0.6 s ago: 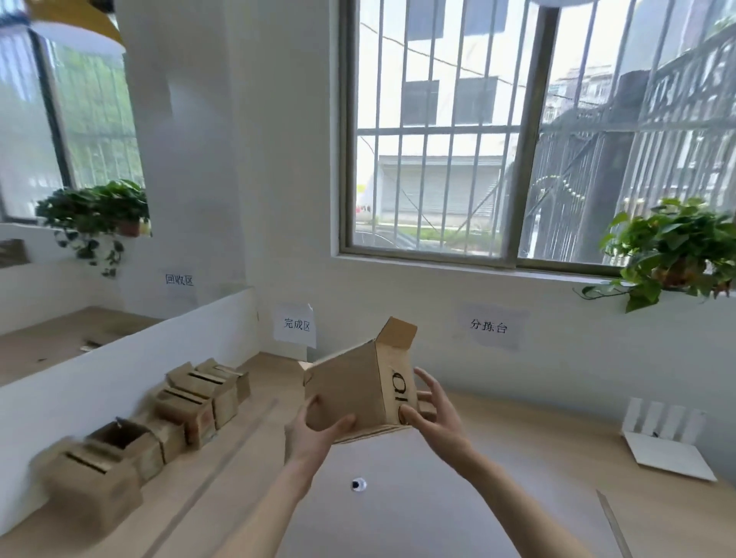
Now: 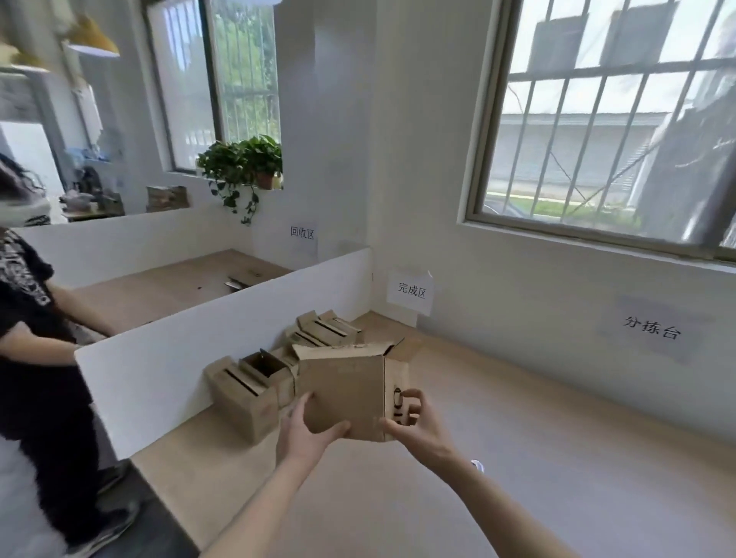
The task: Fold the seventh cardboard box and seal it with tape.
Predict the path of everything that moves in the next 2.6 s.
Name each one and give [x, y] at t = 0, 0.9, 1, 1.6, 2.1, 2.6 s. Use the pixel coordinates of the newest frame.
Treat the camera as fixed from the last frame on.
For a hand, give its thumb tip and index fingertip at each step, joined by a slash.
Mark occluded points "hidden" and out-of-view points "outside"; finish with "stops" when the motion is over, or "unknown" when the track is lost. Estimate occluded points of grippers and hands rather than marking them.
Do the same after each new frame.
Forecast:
brown cardboard box with black logo letters: [351, 392] [209, 405] [206, 409] [211, 420] stops
left hand: [349, 421]/[312, 391] [186, 462]/[164, 456] [182, 466]/[160, 461] [167, 481]/[158, 473] [189, 456]/[193, 420] [192, 470]/[204, 426]
right hand: [377, 427]/[397, 401] [217, 446]/[241, 409] [212, 449]/[238, 414] [217, 470]/[246, 458] [220, 471]/[227, 466] [226, 480]/[231, 468]

